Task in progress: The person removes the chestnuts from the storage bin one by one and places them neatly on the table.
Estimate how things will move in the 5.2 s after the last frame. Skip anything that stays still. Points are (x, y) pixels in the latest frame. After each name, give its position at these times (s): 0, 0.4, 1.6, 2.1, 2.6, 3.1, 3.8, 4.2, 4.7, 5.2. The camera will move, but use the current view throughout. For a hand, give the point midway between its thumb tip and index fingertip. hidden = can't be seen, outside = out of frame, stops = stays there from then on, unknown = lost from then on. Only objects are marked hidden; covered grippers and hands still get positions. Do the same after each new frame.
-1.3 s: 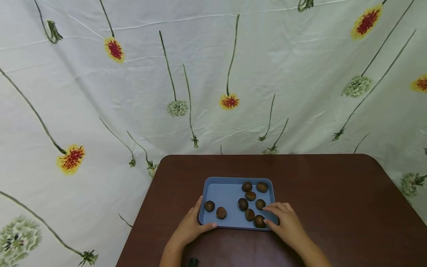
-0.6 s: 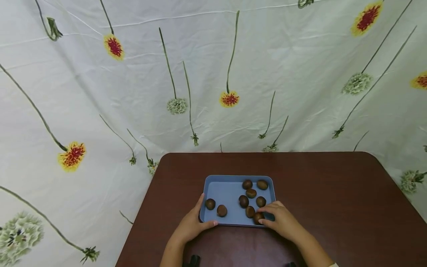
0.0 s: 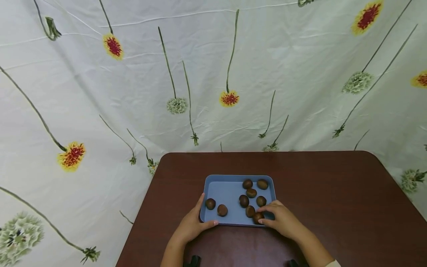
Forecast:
brown chestnut: (258, 218) (260, 217) (280, 195) (287, 195) (282, 198) stops
right hand: (249, 216) (249, 215) (270, 192) (276, 192) (273, 196) (273, 197) (279, 192) (279, 191) (267, 194) (257, 198)

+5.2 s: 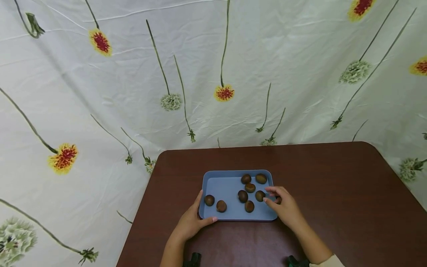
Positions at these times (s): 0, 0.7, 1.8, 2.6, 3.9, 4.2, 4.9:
brown chestnut: (260, 196) (260, 196) (260, 197) (260, 200) (271, 194) (281, 191) (295, 191)
right hand: (255, 194) (250, 197) (250, 198) (250, 199) (261, 193) (272, 191) (287, 190)

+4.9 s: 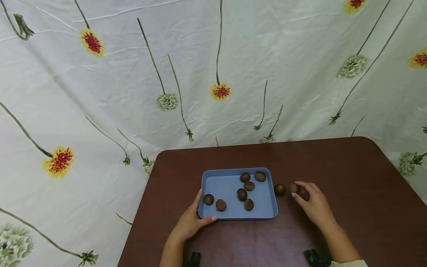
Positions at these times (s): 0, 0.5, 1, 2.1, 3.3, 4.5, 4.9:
right hand: (285, 187) (282, 189) (280, 188) (279, 188) (278, 185) (248, 200) (241, 202)

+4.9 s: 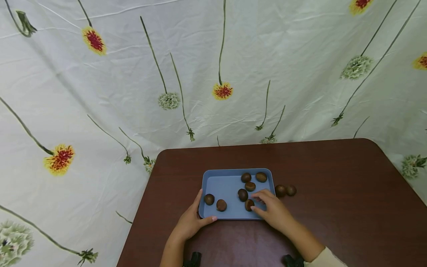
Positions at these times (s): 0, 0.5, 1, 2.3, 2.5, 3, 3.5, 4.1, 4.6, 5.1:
brown chestnut: (250, 205) (250, 204) (249, 204) (251, 203) (252, 203) (253, 203) (255, 199) (269, 193) (293, 188) (304, 187)
right hand: (242, 202) (239, 202) (238, 204) (240, 203) (240, 203) (240, 203) (242, 199) (259, 193) (282, 186) (293, 185)

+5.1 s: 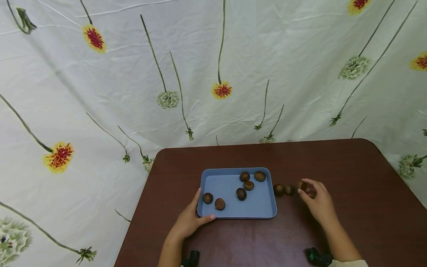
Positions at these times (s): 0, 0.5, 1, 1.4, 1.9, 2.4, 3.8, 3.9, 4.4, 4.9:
right hand: (291, 184) (292, 186) (290, 187) (290, 186) (291, 187) (293, 185) (265, 189) (262, 191) (250, 191) (238, 190)

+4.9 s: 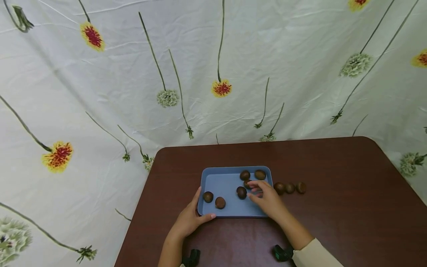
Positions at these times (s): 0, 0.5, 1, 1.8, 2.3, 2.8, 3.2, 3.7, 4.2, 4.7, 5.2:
dark brown chestnut: (242, 193) (242, 192) (242, 194) (243, 194) (244, 192) (245, 190) (252, 191) (271, 189) (292, 188) (309, 187) (315, 188)
right hand: (239, 189) (234, 191) (232, 193) (233, 194) (233, 192) (235, 190) (241, 190) (260, 188) (281, 186) (299, 184) (306, 186)

